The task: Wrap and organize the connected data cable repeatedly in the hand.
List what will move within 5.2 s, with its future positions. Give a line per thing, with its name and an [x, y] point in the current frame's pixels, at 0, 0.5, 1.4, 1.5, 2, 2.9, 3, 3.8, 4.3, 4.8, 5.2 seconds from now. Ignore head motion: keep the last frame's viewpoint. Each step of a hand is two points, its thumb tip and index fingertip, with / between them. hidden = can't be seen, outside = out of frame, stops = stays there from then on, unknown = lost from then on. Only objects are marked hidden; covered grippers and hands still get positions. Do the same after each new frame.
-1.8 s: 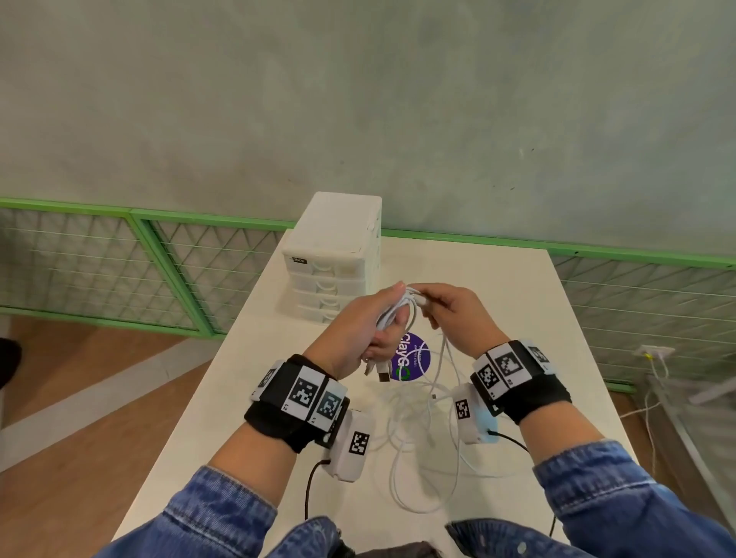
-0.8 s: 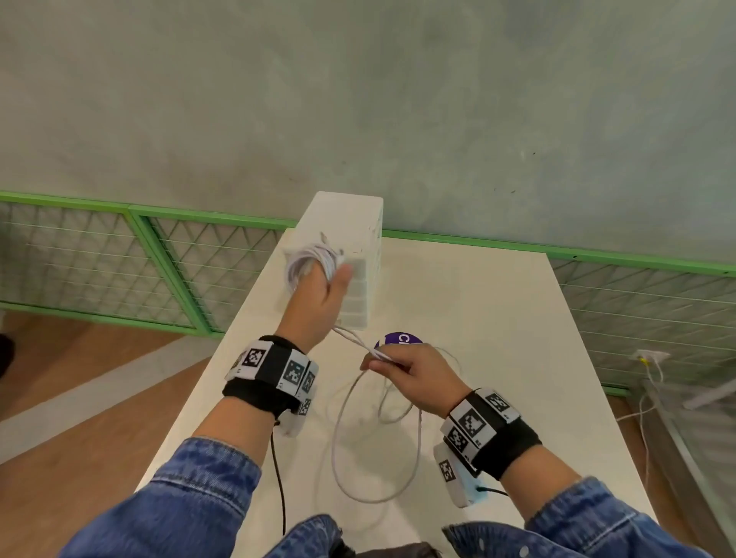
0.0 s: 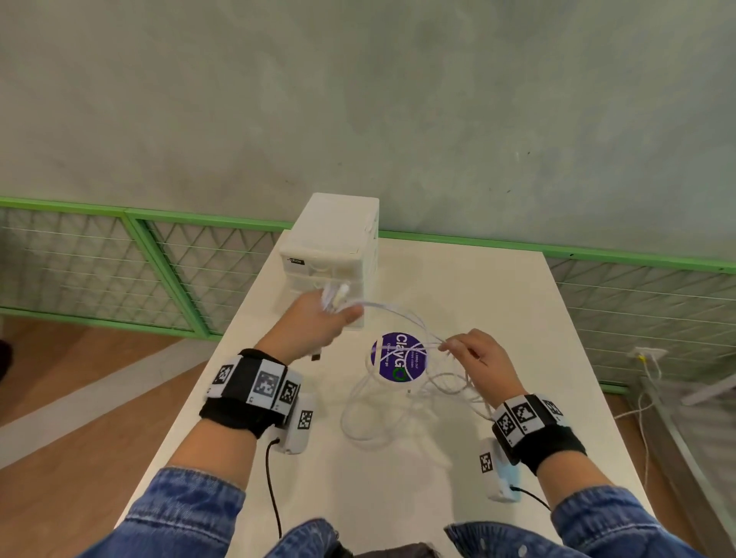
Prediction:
white data cable bundle: [340, 299] [294, 280] [365, 309] [381, 324] [395, 290] [379, 248] [388, 274] [357, 286] [381, 315] [374, 305] [304, 304]
left hand: [362, 305]/[343, 316] [315, 269]/[298, 295] [382, 313]/[367, 332] [404, 332]/[381, 352] [375, 239]/[400, 277] [416, 262]/[402, 270] [421, 285]/[402, 297] [384, 288]/[370, 299] [417, 321]/[386, 337] [394, 317]/[386, 321] [327, 313]/[319, 318]
right hand: [450, 341]/[440, 350] [493, 352]/[490, 357] [452, 266]/[438, 266] [451, 258]/[440, 260] [398, 325]/[386, 326] [385, 343]/[373, 343] [401, 334]/[388, 331] [428, 346]/[441, 334] [450, 301]/[441, 320] [437, 309]/[431, 316] [423, 328]/[418, 339]

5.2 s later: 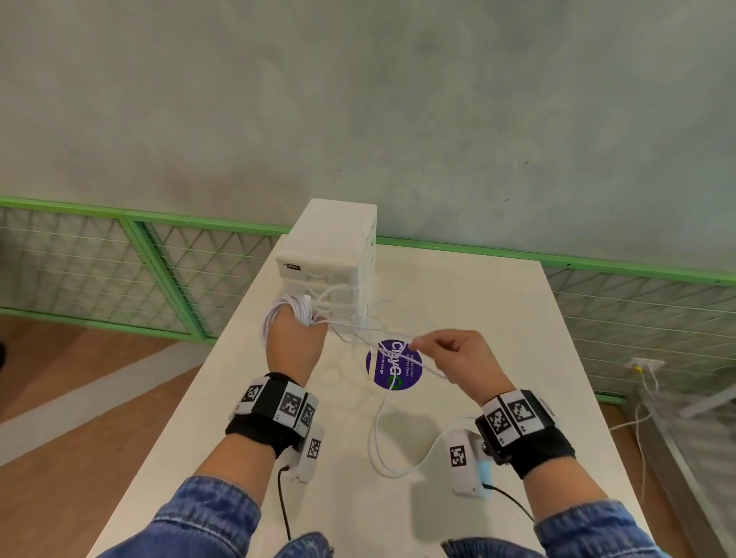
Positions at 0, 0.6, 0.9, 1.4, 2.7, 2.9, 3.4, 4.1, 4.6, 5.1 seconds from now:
white data cable bundle: [298, 311] [303, 323] [339, 347] [339, 335] [292, 315] [250, 315] [308, 311] [353, 327] [323, 308] [329, 299]
left hand: [321, 319]/[313, 325] [319, 336]/[312, 344] [356, 362]/[336, 367] [357, 345]/[338, 350] [310, 319]/[295, 331] [269, 323]/[261, 335] [330, 314]/[315, 332] [380, 344]/[366, 345] [351, 320]/[344, 321] [352, 306]/[338, 314]
right hand: [418, 337]/[412, 348] [472, 334]/[525, 319] [464, 373]/[471, 361] [401, 367]/[397, 374] [427, 342]/[421, 340] [490, 343]/[487, 345] [436, 349]/[446, 340] [429, 324]/[418, 324] [467, 341]/[458, 346] [493, 330]/[496, 317]

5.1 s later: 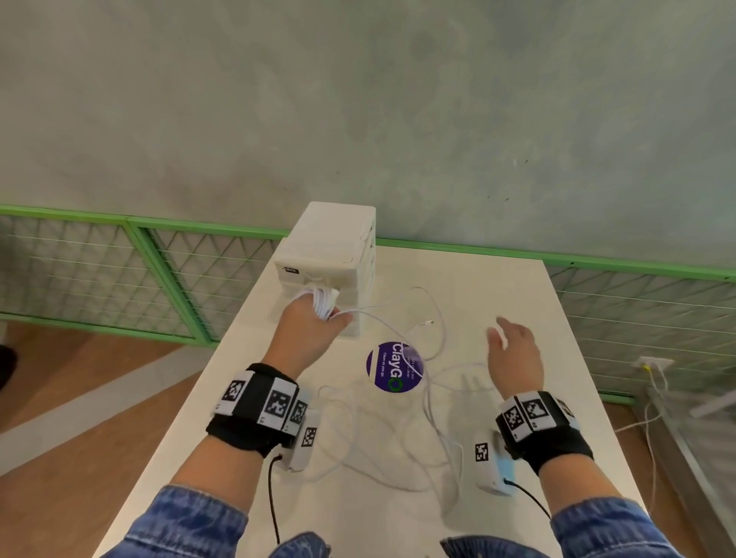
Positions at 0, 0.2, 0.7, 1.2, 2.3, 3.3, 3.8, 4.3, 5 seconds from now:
white data cable bundle: [324, 303] [359, 295] [357, 288] [395, 344] [373, 312] [356, 263] [374, 314] [379, 285] [298, 249]
left hand: [348, 310]/[334, 318] [382, 304]/[369, 301] [386, 307]/[364, 304] [403, 316]/[390, 341] [398, 316]/[381, 334] [339, 214]/[362, 261] [388, 258]/[388, 304] [347, 232]/[386, 274] [339, 231]/[334, 243]
right hand: [492, 332]/[495, 319] [395, 329]/[407, 284] [411, 323]/[397, 319] [428, 329]/[416, 326] [411, 322]/[408, 326] [419, 387]/[421, 379] [418, 305]/[425, 272] [396, 337]/[388, 346] [376, 364]/[356, 360]

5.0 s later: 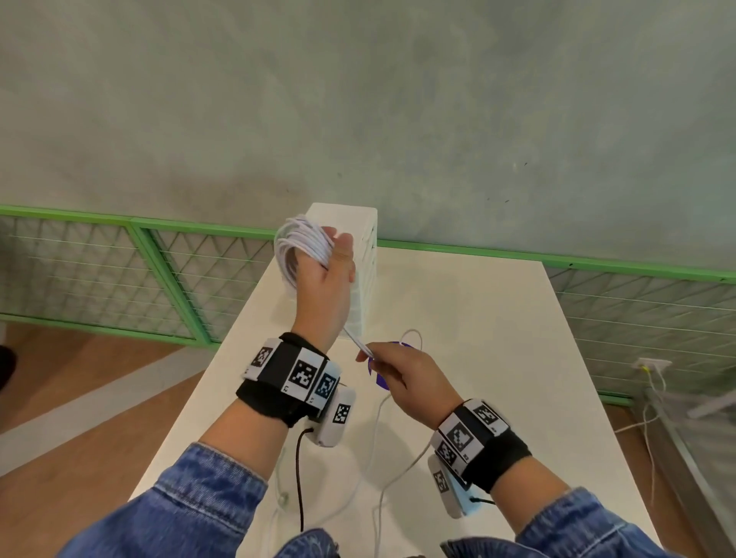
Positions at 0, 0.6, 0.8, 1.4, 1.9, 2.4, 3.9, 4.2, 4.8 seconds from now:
white data cable bundle: [304, 247] [390, 322] [372, 298] [353, 292] [395, 323] [385, 303] [385, 353] [393, 352] [338, 281]
left hand: [345, 230]/[339, 242] [414, 332]/[396, 346] [395, 294]/[381, 322] [374, 281]/[360, 309] [412, 318]/[393, 351] [359, 248]/[400, 292] [408, 356]/[387, 375] [393, 314]/[396, 361] [288, 236]/[340, 259]
right hand: [379, 361]/[359, 357] [418, 323]/[406, 311] [433, 335]/[419, 308] [414, 336]/[427, 299] [427, 303]/[410, 299] [397, 340]/[394, 351] [399, 336]/[403, 325] [420, 322]/[413, 337] [406, 360]/[394, 366]

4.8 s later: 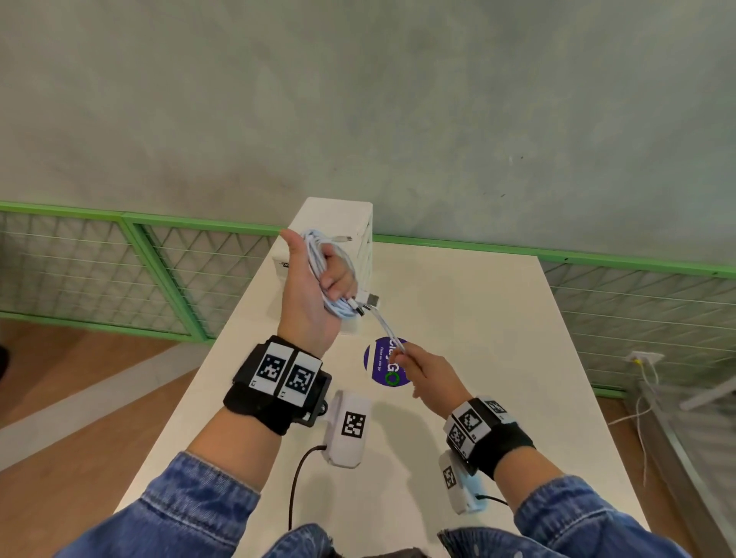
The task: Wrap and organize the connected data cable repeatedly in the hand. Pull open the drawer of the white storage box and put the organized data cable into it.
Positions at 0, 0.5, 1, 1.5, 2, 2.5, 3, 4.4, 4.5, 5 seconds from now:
white data cable bundle: [332, 276] [308, 280] [376, 358] [394, 363] [411, 358] [427, 343] [393, 340] [353, 295] [352, 303] [362, 295]
translucent bottom drawer: [347, 326] [347, 326] [347, 326] [347, 326] [347, 326] [347, 326] [347, 326] [347, 326] [347, 326] [301, 299]
left hand: [280, 231]/[333, 253] [323, 261]/[333, 285] [371, 283]/[385, 353] [381, 286]/[414, 367] [420, 296]/[419, 350] [423, 290]/[429, 324] [387, 291]/[381, 315] [316, 330]/[318, 331] [321, 329]/[331, 332] [328, 328]/[320, 327]
right hand: [400, 355]/[389, 361] [375, 344]/[363, 339] [393, 324]/[392, 326] [394, 326]/[389, 332] [413, 326]/[411, 322] [436, 298]/[423, 297] [402, 289]/[395, 308] [337, 258]/[348, 246] [338, 266]/[349, 249] [343, 265]/[354, 260]

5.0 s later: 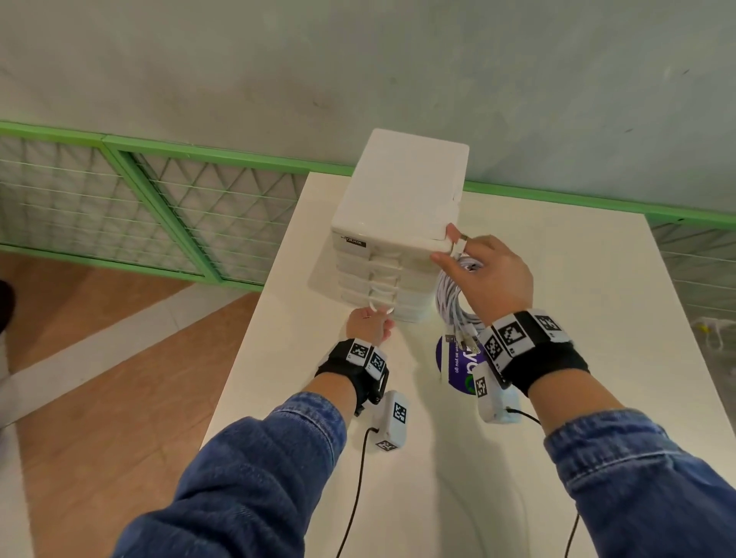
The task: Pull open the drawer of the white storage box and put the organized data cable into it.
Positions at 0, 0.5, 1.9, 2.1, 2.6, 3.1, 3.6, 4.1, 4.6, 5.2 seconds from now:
white data cable bundle: [461, 297] [466, 292] [449, 299] [451, 307] [389, 333] [389, 337] [386, 335] [386, 335] [381, 333] [381, 333]
translucent bottom drawer: [382, 307] [379, 324] [379, 348] stops
left hand: [390, 314]/[382, 315] [382, 346]/[388, 344] [385, 394]/[385, 396] [383, 390]/[378, 397] [373, 327]/[373, 307] [378, 322]/[378, 309] [366, 320]/[367, 322] [379, 317]/[368, 313] [336, 261]/[335, 265] [368, 213]/[339, 201]
right hand: [437, 252]/[446, 241] [441, 251]/[445, 249] [440, 250]/[454, 224] [456, 257]/[465, 248] [410, 294]/[402, 311] [406, 304]/[404, 313] [402, 322]/[405, 307] [408, 340]/[414, 323] [406, 338]/[411, 319] [388, 375]/[400, 352]

